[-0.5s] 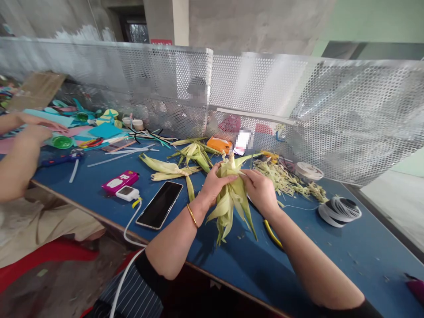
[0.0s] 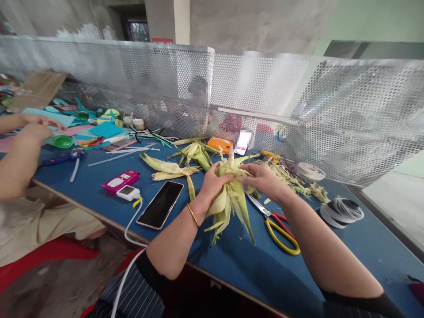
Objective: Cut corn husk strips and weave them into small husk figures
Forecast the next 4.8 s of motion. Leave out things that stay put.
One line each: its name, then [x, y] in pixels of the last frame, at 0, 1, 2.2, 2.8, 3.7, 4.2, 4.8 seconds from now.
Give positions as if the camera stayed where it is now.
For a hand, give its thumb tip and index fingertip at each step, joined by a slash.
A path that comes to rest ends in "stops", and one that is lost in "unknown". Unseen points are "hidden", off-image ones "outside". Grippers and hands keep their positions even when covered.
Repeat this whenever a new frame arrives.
bunch of corn husks: [229, 192] [205, 164] [209, 163] stops
pale corn husk strip: hidden [281, 190] [302, 193] [283, 204] [271, 203] [276, 198] [277, 195]
loose green husk leaves: hidden [246, 175] [226, 169] stops
left hand: [236, 175]/[227, 163] [203, 153]/[185, 139] [226, 159]/[229, 161] [286, 199]/[282, 201] [267, 192]/[270, 195] [266, 187]/[268, 191] [257, 185]/[258, 187]
right hand: [237, 176]/[236, 173] [282, 183]/[279, 180] [302, 192]/[300, 195] [288, 200]/[282, 209] unknown

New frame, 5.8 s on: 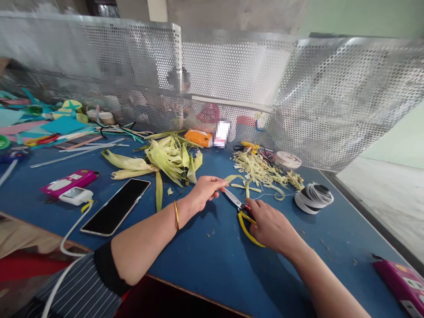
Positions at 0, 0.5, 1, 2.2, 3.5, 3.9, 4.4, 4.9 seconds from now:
pale corn husk strip: [233, 178] [216, 168] [221, 172] [180, 156] [209, 162] [208, 181] [207, 176] [222, 181]
red and yellow scissors: [245, 216] [249, 203] [249, 207] [239, 218] stops
thin curled husk offcut: [277, 191] [277, 191] [277, 191] [277, 191] [275, 189] [275, 153] hidden hidden
left hand: [227, 182]/[227, 187] [218, 169]/[217, 175] [222, 176]/[222, 181] [185, 143]/[185, 146] [213, 159]/[210, 170] [218, 166]/[215, 175] [216, 164]/[213, 172] [213, 165]/[212, 162]
right hand: [257, 223]/[247, 207] [242, 208]/[243, 194] [241, 211]/[243, 196] [240, 209]/[243, 211] [270, 186]/[271, 184] [277, 153]/[281, 150] [200, 187]/[205, 195] [232, 184]/[234, 194]

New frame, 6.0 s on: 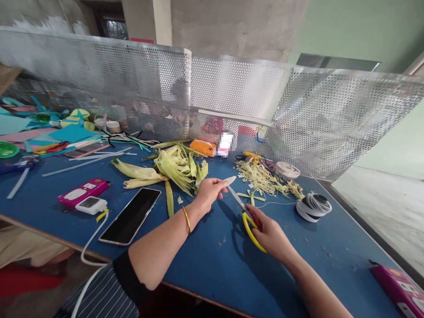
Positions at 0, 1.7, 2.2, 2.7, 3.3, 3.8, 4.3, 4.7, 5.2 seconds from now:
pale corn husk strip: [228, 181] [212, 179] [224, 181] [235, 198] [238, 197] [248, 190] [236, 187] [236, 184] [231, 185]
red and yellow scissors: [248, 218] [243, 237] stops
left hand: [228, 182]/[227, 188] [218, 169]/[219, 177] [229, 178]/[229, 188] [243, 191]/[241, 196] [242, 193]/[240, 200] [243, 191]/[238, 196] [223, 174]/[221, 183] [236, 181]/[238, 191] [239, 187]/[235, 193]

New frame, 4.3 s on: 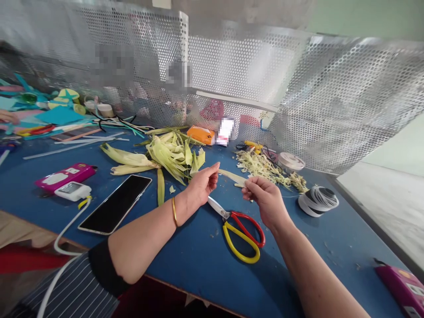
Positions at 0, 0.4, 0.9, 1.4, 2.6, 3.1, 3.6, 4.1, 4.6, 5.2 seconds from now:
left hand: [219, 162]/[216, 172] [232, 170]/[235, 181] [236, 177]/[231, 183] [237, 182]/[235, 183] [238, 185]/[239, 186] [237, 185]/[234, 184] [238, 188]/[235, 186] [238, 187]/[237, 186] [244, 191]/[241, 186] [237, 189]/[239, 182]
right hand: [244, 181]/[245, 186] [243, 180]/[244, 186] [241, 189]/[235, 181] [240, 186]/[236, 189] [241, 184]/[247, 184] [239, 188]/[239, 188] [241, 187]/[238, 192] [241, 186]/[241, 190] [241, 187]/[245, 184] [238, 189]/[239, 190]

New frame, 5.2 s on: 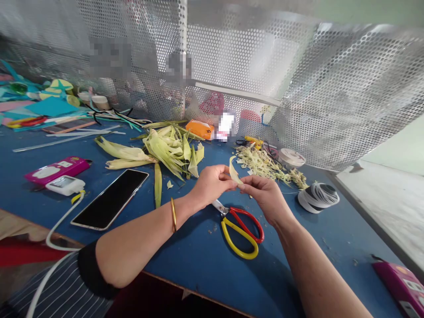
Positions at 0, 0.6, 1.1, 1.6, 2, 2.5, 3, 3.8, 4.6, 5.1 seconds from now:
pale corn husk strip: [234, 173] [234, 173] [234, 173] [233, 174] [235, 175] [231, 171] [233, 172] [239, 174] [244, 174] [243, 175]
right hand: [237, 184]/[238, 186] [235, 185]/[239, 185] [241, 183]/[241, 187] [238, 184]/[242, 187] [238, 184]/[248, 182] [242, 181]/[243, 177] [243, 182]/[239, 187] [242, 181]/[242, 186] [241, 181]/[247, 179] [241, 180]/[249, 179]

